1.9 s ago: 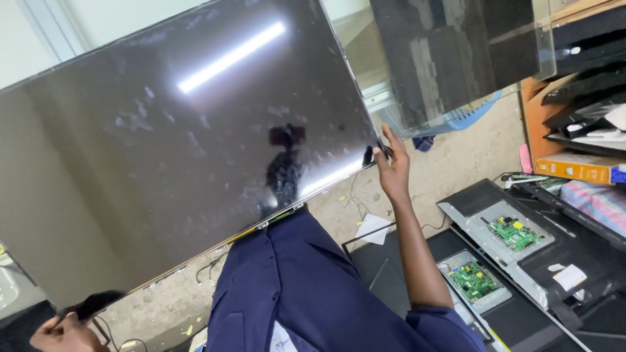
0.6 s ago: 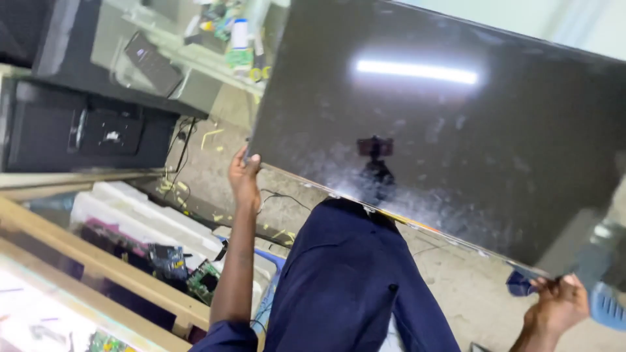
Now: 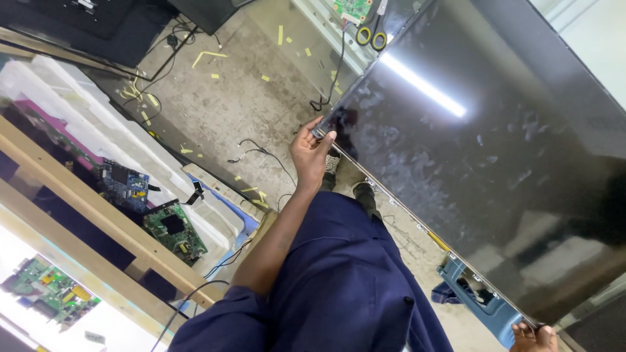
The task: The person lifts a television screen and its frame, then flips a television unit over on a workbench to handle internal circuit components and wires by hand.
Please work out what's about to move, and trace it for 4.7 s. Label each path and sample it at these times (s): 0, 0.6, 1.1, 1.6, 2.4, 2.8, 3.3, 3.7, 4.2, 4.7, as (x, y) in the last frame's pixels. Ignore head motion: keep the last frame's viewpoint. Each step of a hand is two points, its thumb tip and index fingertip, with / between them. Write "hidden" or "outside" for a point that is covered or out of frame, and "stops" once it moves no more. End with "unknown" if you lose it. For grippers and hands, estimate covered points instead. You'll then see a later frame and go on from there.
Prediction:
glossy black television screen panel: (499, 156) (502, 150) (506, 152) (487, 158) (493, 164) (487, 162) (495, 156) stops
left hand: (334, 134)/(322, 117) (328, 135)/(324, 119) (324, 135)/(323, 123) (327, 134)/(325, 134) (320, 129)/(323, 136) (332, 158)/(334, 149) (349, 176)/(357, 169) (358, 203)/(368, 198) (367, 242)/(374, 238) (385, 255)/(389, 256)
right hand: (551, 326)/(545, 323) (551, 330)/(542, 326) (553, 331)/(545, 324) (546, 330)/(541, 327) (546, 331)/(537, 327) (528, 334)/(528, 328) (435, 270)/(436, 262) (443, 255)/(438, 247) (440, 265)/(441, 256) (328, 316)/(330, 308)

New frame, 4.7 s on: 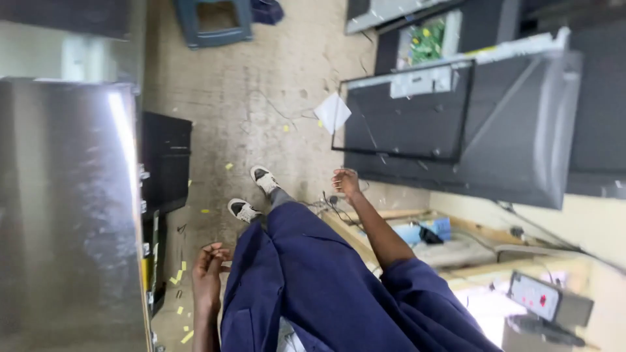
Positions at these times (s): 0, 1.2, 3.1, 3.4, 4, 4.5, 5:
black plastic television bezel frame: (403, 112) (427, 85) hidden outside (18, 308) (0, 311) (11, 306)
left hand: (221, 256)/(221, 246) (316, 178)/(315, 174) outside outside outside outside outside
right hand: (342, 168)/(335, 171) (452, 134)/(468, 134) unknown

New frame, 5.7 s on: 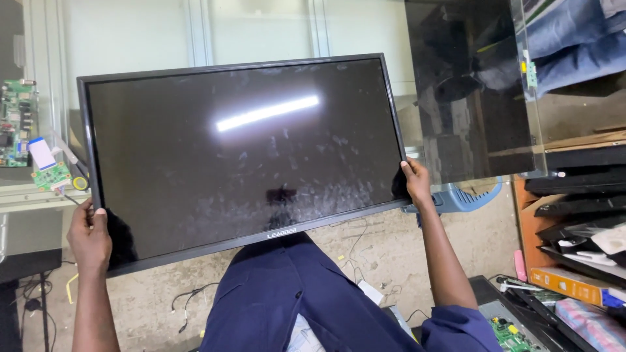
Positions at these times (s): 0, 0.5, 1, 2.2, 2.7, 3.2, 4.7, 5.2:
glossy black television screen panel: (249, 158) (261, 152) (278, 152) (240, 159) (246, 160) (246, 162) (252, 164) (272, 160)
black plastic television bezel frame: (249, 160) (261, 152) (279, 151) (240, 159) (246, 160) (246, 162) (252, 164) (272, 160)
left hand: (98, 209)/(93, 199) (94, 217)/(104, 220) (94, 218)/(109, 224) (95, 252)/(105, 259) (90, 238)/(103, 245) (94, 215)/(96, 209) (88, 168)/(94, 168) (93, 152)/(99, 157)
right hand: (403, 162)/(404, 156) (403, 160)/(399, 159) (412, 160)/(411, 157) (411, 179)/(406, 182) (412, 156)/(402, 157) (401, 141)/(402, 144) (394, 116)/(393, 116) (394, 114)/(394, 115)

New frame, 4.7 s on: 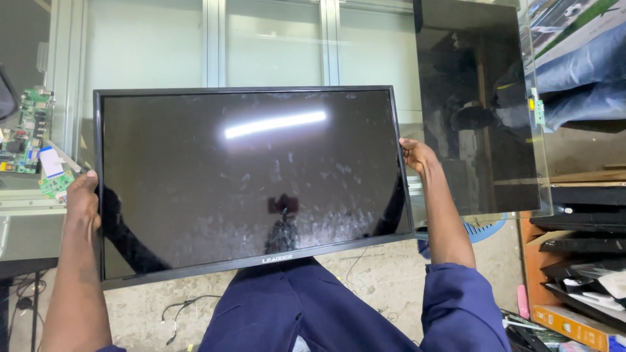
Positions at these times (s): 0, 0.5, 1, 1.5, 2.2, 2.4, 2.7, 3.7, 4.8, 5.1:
glossy black television screen panel: (254, 179) (275, 175) (276, 175) (269, 173) (258, 161) (262, 163) (262, 163) (258, 162) (253, 163) (259, 170)
black plastic television bezel frame: (254, 179) (275, 175) (276, 175) (269, 173) (258, 161) (262, 163) (262, 163) (258, 162) (253, 163) (259, 170)
left hand: (94, 172)/(100, 172) (100, 157)/(106, 162) (97, 153)/(98, 157) (86, 101)/(88, 119) (140, 71)/(141, 77) (146, 72)/(150, 85) (150, 72)/(155, 84) (132, 65)/(137, 75) (189, 65)/(200, 64) (254, 73)/(256, 81)
right hand: (399, 140)/(397, 141) (398, 138)/(399, 139) (399, 138)/(400, 140) (397, 138)/(398, 142) (230, 68)/(232, 65) (204, 69)/(206, 72) (206, 77)/(206, 82) (188, 81)/(192, 82) (272, 73)/(275, 79) (274, 75)/(274, 80)

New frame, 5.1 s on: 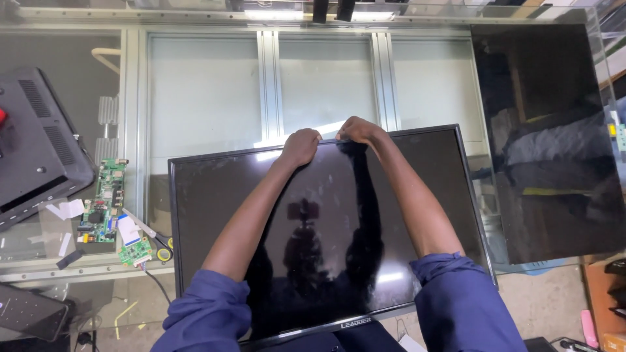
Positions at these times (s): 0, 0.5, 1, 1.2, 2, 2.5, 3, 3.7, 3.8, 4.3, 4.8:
glossy black television screen panel: (328, 235) (321, 237) (313, 240) (313, 241) (305, 236) (300, 241) (298, 231) (362, 211) (359, 206) (372, 194) (323, 216)
black plastic television bezel frame: (328, 235) (321, 237) (313, 240) (313, 241) (305, 236) (300, 241) (298, 231) (362, 211) (359, 206) (372, 194) (323, 216)
left hand: (318, 136)/(318, 142) (321, 139)/(320, 144) (327, 139)/(325, 144) (346, 138)/(343, 145) (371, 133)/(368, 140) (380, 136)/(379, 138) (407, 128)/(400, 135) (408, 128)/(402, 130) (397, 129)/(389, 133) (399, 126)/(387, 131) (333, 137)/(319, 147)
right hand: (338, 135)/(338, 141) (340, 139)/(337, 142) (371, 133)/(368, 137) (373, 134)/(369, 137) (405, 127)/(399, 132) (400, 127)/(398, 134) (452, 127)/(447, 131) (556, 164)/(551, 151) outside outside (458, 157)/(449, 161)

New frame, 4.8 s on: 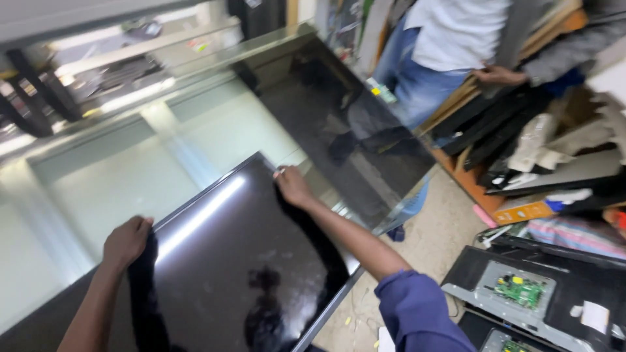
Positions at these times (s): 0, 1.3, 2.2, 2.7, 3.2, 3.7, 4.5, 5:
glossy black television screen panel: (205, 288) (189, 320) (223, 286) (217, 289) (209, 286) (209, 285) (203, 292) (168, 298)
black plastic television bezel frame: (205, 288) (189, 320) (223, 286) (217, 289) (209, 286) (209, 285) (203, 292) (168, 298)
left hand: (153, 217)/(147, 232) outside outside outside outside outside outside unknown
right hand: (280, 171)/(280, 177) (329, 197)/(328, 209) (322, 199)/(335, 205) (339, 212)/(356, 226) (339, 210)/(357, 225) (338, 213)/(354, 219) (342, 222)/(343, 221) (332, 203)/(330, 204)

